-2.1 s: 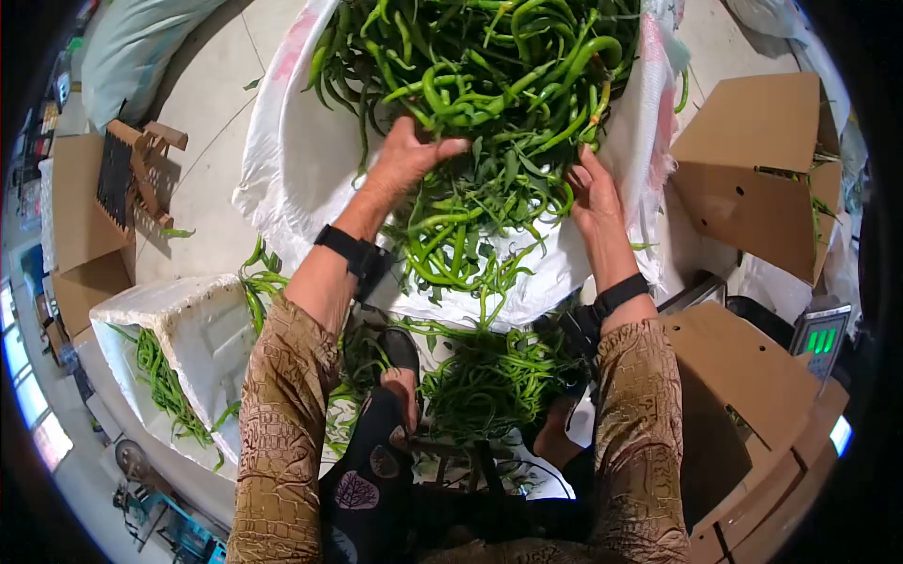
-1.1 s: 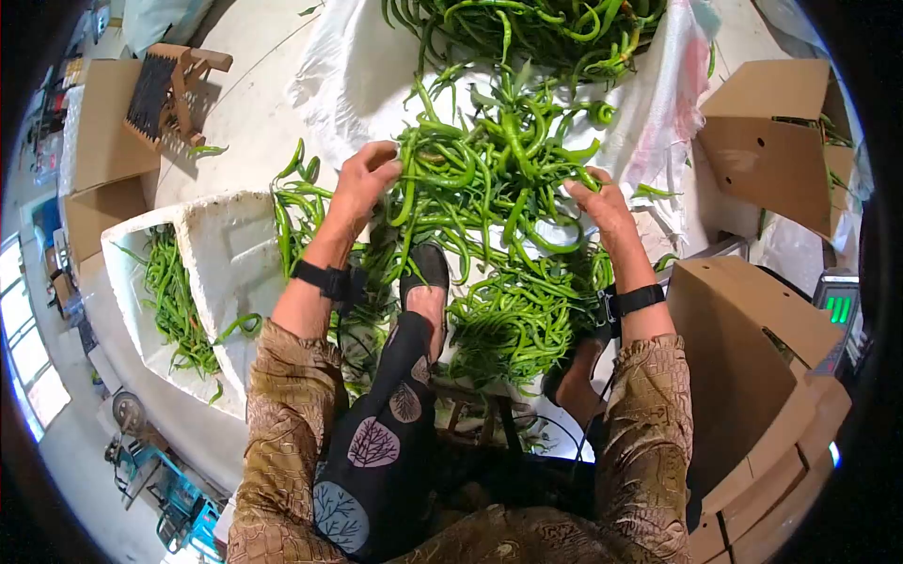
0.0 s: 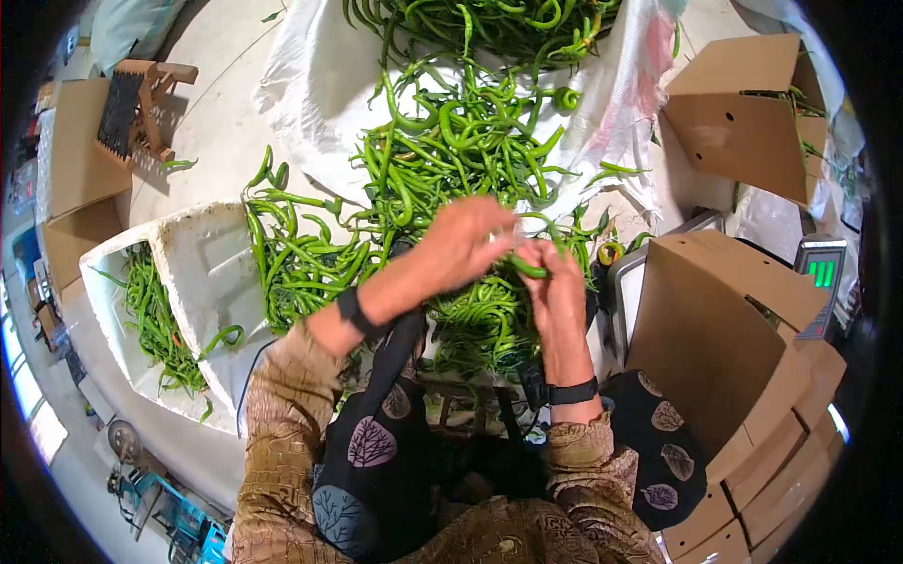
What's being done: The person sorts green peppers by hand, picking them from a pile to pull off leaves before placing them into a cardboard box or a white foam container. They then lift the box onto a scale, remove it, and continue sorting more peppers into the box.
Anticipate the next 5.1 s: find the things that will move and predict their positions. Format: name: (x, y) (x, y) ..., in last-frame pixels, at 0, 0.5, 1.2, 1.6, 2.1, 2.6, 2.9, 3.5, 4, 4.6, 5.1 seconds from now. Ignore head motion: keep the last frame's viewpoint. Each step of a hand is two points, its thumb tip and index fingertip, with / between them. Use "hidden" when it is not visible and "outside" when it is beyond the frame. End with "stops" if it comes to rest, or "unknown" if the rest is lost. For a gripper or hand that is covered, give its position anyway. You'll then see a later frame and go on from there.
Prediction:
bunch of curly green peppers: (528, 262) (600, 310) (587, 355) (566, 332) (552, 326) (552, 309) (533, 325) (532, 321) (567, 360) (754, 508) (762, 493)
light green pepper: hidden (564, 137) (341, 234) hidden hidden hidden hidden hidden hidden hidden hidden
long green pepper: hidden hidden hidden (434, 181) (470, 204) (554, 299) hidden hidden hidden hidden hidden
thin curved green pepper: hidden hidden hidden hidden hidden hidden hidden hidden hidden (387, 257) (840, 349)
left hand: (508, 239)/(513, 225) (539, 161)/(541, 152) (322, 256)/(320, 241) (427, 198)/(411, 190) (479, 270)/(472, 263) (520, 341)/(522, 328) (412, 216)/(394, 204) (394, 158)/(393, 146) (407, 168)/(409, 149) (384, 216)/(398, 167) unknown
right hand: (549, 241)/(538, 237) (614, 328)/(607, 300) (618, 362)/(601, 333) (585, 328)/(576, 301) (575, 312)/(569, 291) (543, 315)/(552, 290) (544, 316)/(548, 299) (530, 315)/(537, 295) (567, 363)/(570, 324) (764, 524)/(791, 464) (766, 506)/(784, 459)

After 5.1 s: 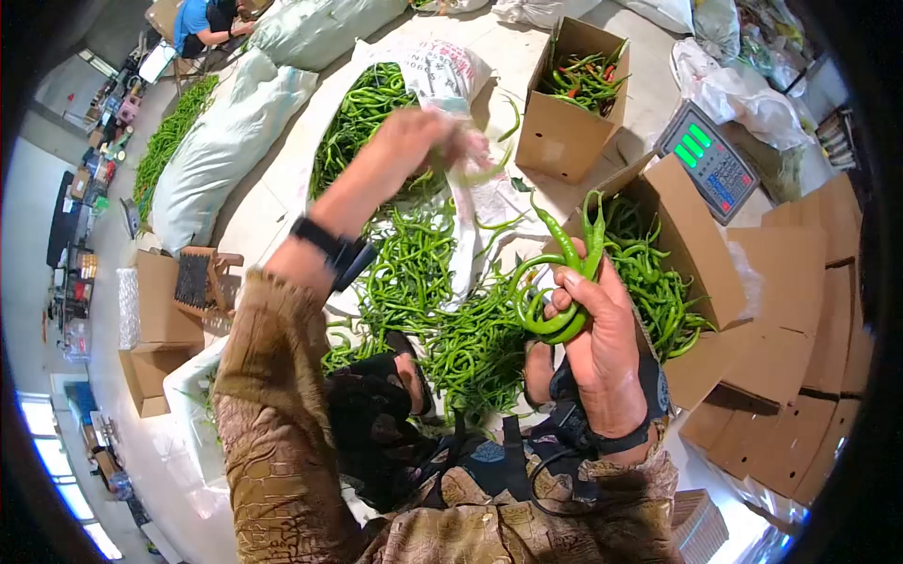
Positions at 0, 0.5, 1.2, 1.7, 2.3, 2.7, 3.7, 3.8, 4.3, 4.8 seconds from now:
bunch of curly green peppers: (567, 275) (574, 293) (501, 292) (505, 292) (509, 285) (515, 288) (513, 289) (517, 295) (521, 304) (512, 311)
short green pepper: hidden hidden (376, 329) (330, 308) hidden hidden hidden hidden hidden hidden
few long green peppers: hidden hidden hidden hidden hidden hidden (408, 299) (393, 304) (306, 251) (270, 347)
left hand: (453, 125)/(449, 141) (315, 276)/(318, 270) (383, 335)/(377, 333) (337, 315)/(335, 316) (399, 328)/(393, 314) (387, 323)/(387, 318) (400, 316)/(398, 305) (384, 316)/(383, 309) (315, 265)/(326, 257) (252, 355)/(255, 348)
right hand: (572, 275)/(573, 244) (581, 291)/(575, 252) (508, 286)/(511, 249) (509, 285)/(520, 250) (509, 278)/(522, 253) (516, 282)/(529, 253) (516, 286)/(527, 254) (523, 294)/(527, 257) (529, 305)/(524, 262) (521, 313)/(509, 273)

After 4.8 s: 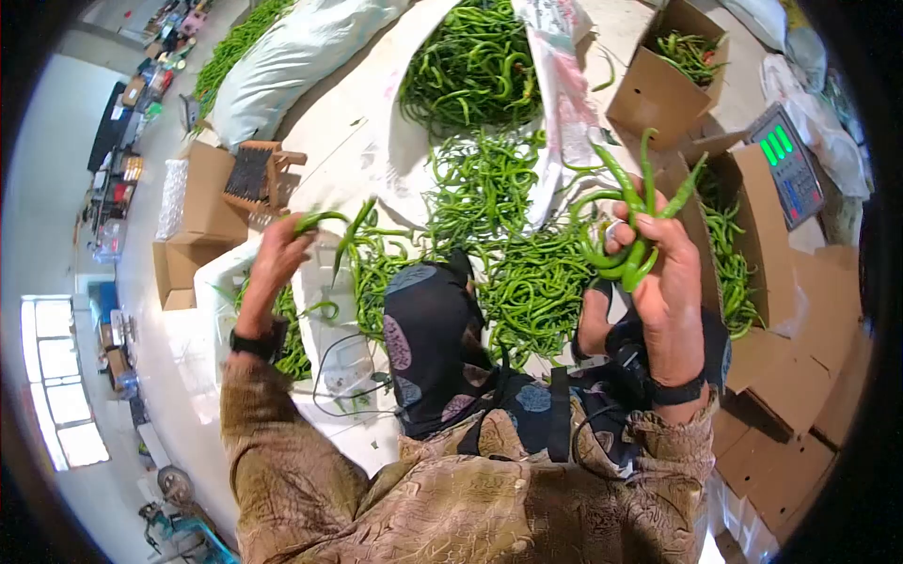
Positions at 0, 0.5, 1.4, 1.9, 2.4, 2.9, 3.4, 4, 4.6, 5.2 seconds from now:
bunch of curly green peppers: (632, 219) (610, 239) (704, 233) (757, 303) hidden hidden hidden hidden hidden hidden
few long green peppers: (336, 228) (500, 227) hidden hidden hidden hidden hidden hidden hidden hidden
slender green pepper: hidden hidden hidden hidden hidden hidden hidden hidden (489, 208) (464, 209)
left hand: (314, 234)/(319, 228) (493, 249)/(523, 206) (549, 223)/(561, 191) (562, 240)/(574, 222) (368, 196)/(381, 185) (413, 278)/(416, 274) (452, 237)/(448, 234) (400, 272)/(397, 269) (494, 214)/(487, 205) (461, 209)/(464, 201)
right hand: (645, 218)/(631, 183) (629, 228)/(601, 183) (705, 224)/(691, 188) (765, 314)/(785, 276) (731, 381)/(717, 333) (555, 264)/(545, 258) (531, 258)/(527, 255) (527, 260)/(522, 260) stops

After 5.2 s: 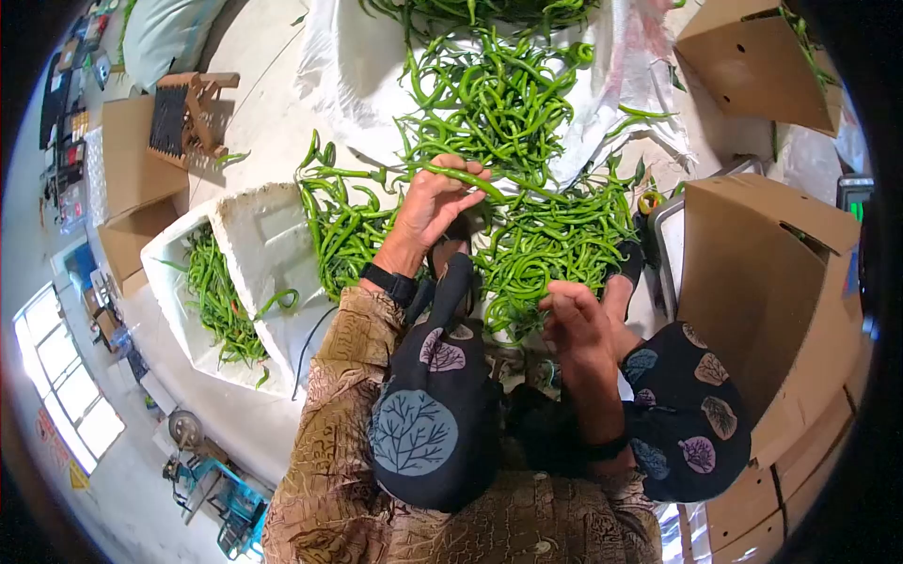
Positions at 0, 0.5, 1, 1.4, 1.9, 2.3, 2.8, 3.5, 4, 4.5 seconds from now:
slender green pepper: (466, 178) (316, 245) hidden hidden hidden hidden hidden hidden hidden hidden
bunch of long green peppers: hidden hidden hidden hidden hidden (442, 181) (414, 205) (627, 363) (652, 394) (683, 424)
left hand: (460, 179)/(465, 163) (325, 249)/(319, 237) (459, 202)/(453, 188) (472, 213)/(477, 201) (515, 194)/(525, 182) (450, 203)/(443, 184) (412, 203)/(420, 200) (648, 369)/(643, 343) (694, 386)/(659, 373) (684, 458)/(658, 421)
right hand: (564, 298)/(550, 289) (558, 296)/(550, 285) (556, 292)/(548, 283) (556, 294)/(549, 285) (561, 296)/(555, 287) (563, 296)/(555, 289) (563, 299)/(550, 289) (676, 378)/(640, 328) (647, 401)/(644, 339) (681, 401)/(679, 366)

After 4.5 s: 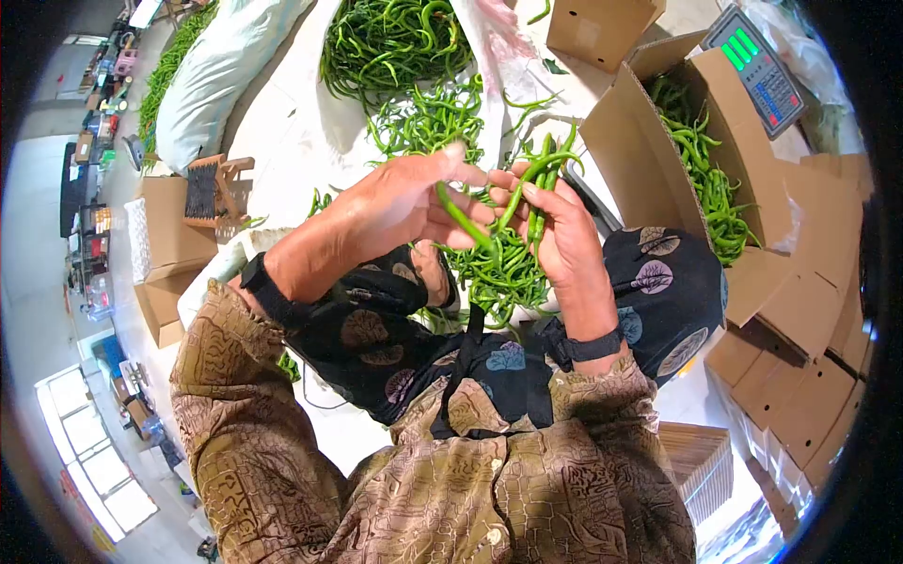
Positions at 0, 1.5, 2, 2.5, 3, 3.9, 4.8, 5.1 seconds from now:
bunch of long green peppers: (533, 190) (514, 177) (503, 185) (516, 194) (515, 194) (528, 188) (528, 199) (524, 179)
left hand: (455, 139)/(497, 185) (448, 159)/(439, 154) (467, 203)/(458, 205) (469, 178)/(458, 174) (445, 158)/(446, 150) (393, 156)/(396, 155) (433, 135)/(437, 128) (423, 125)/(431, 112)
right hand: (531, 185)/(516, 167) (497, 184)/(504, 189) (486, 190)/(490, 191) (505, 193)/(509, 195) (503, 195)/(495, 208) (520, 179)/(521, 187) (514, 199)/(515, 202) (506, 179)/(507, 180)

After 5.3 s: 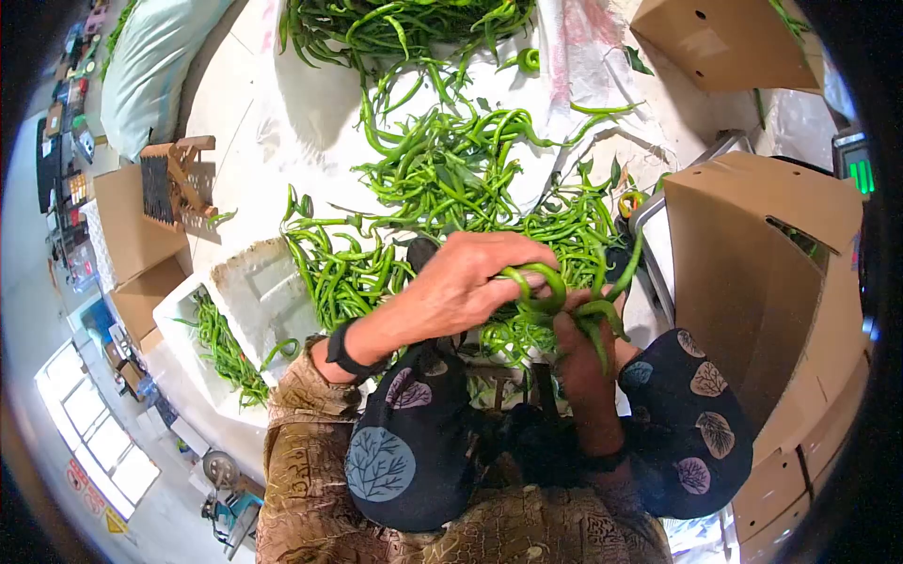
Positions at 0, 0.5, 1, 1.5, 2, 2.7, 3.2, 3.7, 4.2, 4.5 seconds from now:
bunch of long green peppers: (595, 307) (592, 294) (591, 304) (612, 325) (626, 447) (630, 509) (612, 513) (610, 517) (618, 514) (645, 510)
handful of green peppers: hidden (516, 127) (526, 126) (491, 247) (425, 539) outside outside (499, 521) (484, 554) (486, 536)
left hand: (535, 278)/(549, 261) (506, 133)/(499, 113) (529, 128)/(534, 112) (528, 213)/(555, 200) (543, 559)/(554, 486) outside outside/(540, 560) (503, 539)/(527, 465) outside/(536, 515) (503, 545)/(528, 493)
right hand: (562, 315)/(565, 291) (574, 305)/(581, 293) (579, 305)/(583, 295) (603, 325)/(592, 298) (607, 474)/(611, 407) (627, 524)/(631, 488) (586, 535)/(608, 486) (577, 539)/(613, 493) (603, 529)/(618, 494) (612, 520)/(645, 510)

